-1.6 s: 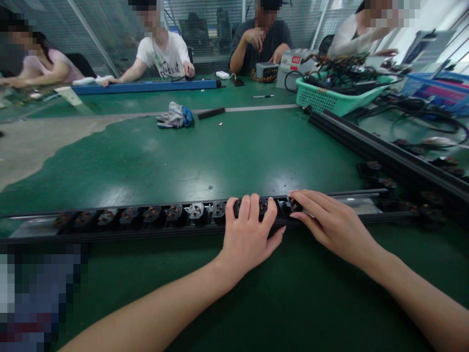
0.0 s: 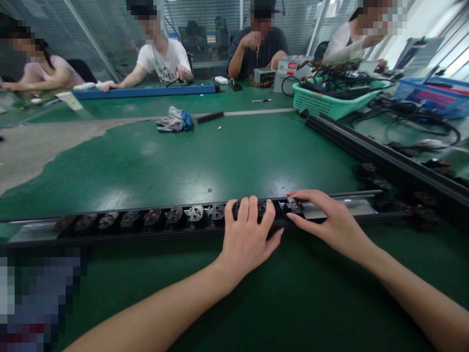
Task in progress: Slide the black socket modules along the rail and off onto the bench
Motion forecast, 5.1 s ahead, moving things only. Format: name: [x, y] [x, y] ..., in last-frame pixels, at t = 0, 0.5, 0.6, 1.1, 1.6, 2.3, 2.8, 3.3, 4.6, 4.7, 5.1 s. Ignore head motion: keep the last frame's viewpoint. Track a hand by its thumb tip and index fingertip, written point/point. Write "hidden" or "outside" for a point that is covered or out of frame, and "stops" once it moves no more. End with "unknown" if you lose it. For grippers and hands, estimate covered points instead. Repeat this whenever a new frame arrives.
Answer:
black socket module: [294, 206] [294, 206] [294, 206] [300, 206] [305, 205] [306, 207] [309, 205] [310, 208] [314, 206] [314, 207] [318, 206]
right hand: [292, 216]/[289, 199] [294, 215]/[290, 199] [294, 215]/[290, 198] [296, 213]/[293, 199] [300, 212]/[297, 200] [302, 212]/[297, 204] [302, 213]/[300, 205] [308, 218]/[303, 202] [310, 218]/[306, 202] [310, 218]/[306, 203] [313, 214]/[310, 202]

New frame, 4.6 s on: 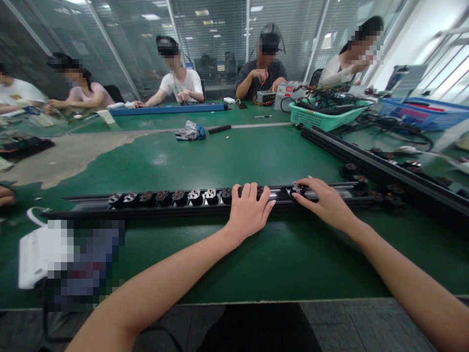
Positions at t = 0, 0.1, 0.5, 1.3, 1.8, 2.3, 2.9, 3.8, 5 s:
black socket module: [300, 189] [300, 189] [303, 189] [315, 187] [316, 188] [322, 187] [324, 187] [327, 186] [327, 189]
right hand: [296, 196]/[294, 187] [297, 196]/[295, 187] [299, 195]/[298, 187] [303, 191]/[313, 184] [304, 188]/[311, 186] [310, 188]/[316, 186] [311, 187]/[319, 187] [316, 187]/[324, 187] [315, 189]/[324, 189]

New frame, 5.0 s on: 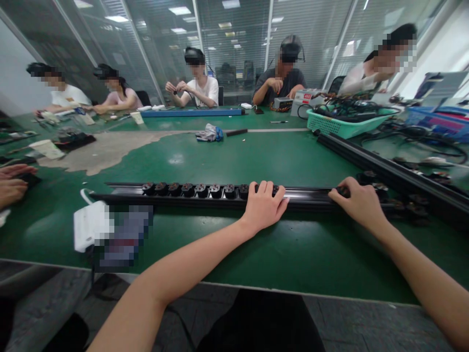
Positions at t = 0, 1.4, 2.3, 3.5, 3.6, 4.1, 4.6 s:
black socket module: [343, 192] [349, 191] [357, 188] [365, 189] [365, 190] [368, 190] [371, 190]
right hand: [330, 191]/[339, 192] [334, 190]/[341, 191] [343, 191]/[350, 191] [349, 190]/[359, 190] [350, 191]/[359, 190] [353, 192]/[360, 190] [355, 193]/[365, 190]

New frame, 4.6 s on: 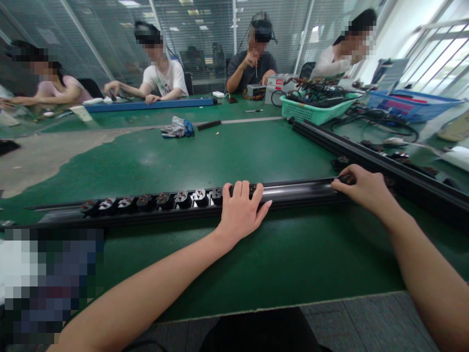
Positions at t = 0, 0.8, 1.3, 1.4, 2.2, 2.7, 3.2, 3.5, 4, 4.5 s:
black socket module: [347, 179] [350, 179] [354, 178] [355, 178] [359, 177] [363, 177] [365, 177] [366, 177] [368, 177] [371, 178]
right hand: [333, 183]/[341, 180] [336, 181]/[347, 177] [339, 181]/[353, 178] [340, 180]/[354, 177] [343, 180]/[355, 178] [347, 179]/[360, 178] [349, 179]/[360, 178] [350, 178]/[361, 178] stops

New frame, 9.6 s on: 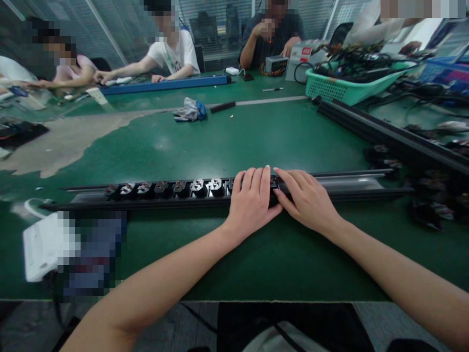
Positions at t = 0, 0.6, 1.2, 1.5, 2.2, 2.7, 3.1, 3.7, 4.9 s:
black socket module: [274, 182] [274, 181] [275, 181] [275, 182] [278, 185] [274, 186] [275, 192] [275, 187] [273, 185]
left hand: [279, 197]/[270, 170] [281, 196]/[265, 180] [280, 196]/[265, 179] [278, 195]/[265, 180] [279, 197]/[264, 177] [263, 205]/[259, 177] [255, 205]/[258, 177] [256, 207]/[258, 179] [258, 205]/[262, 177]
right hand: [277, 193]/[272, 171] [275, 191]/[270, 172] [274, 192]/[267, 168] [274, 193]/[270, 172] [272, 190]/[270, 175] stops

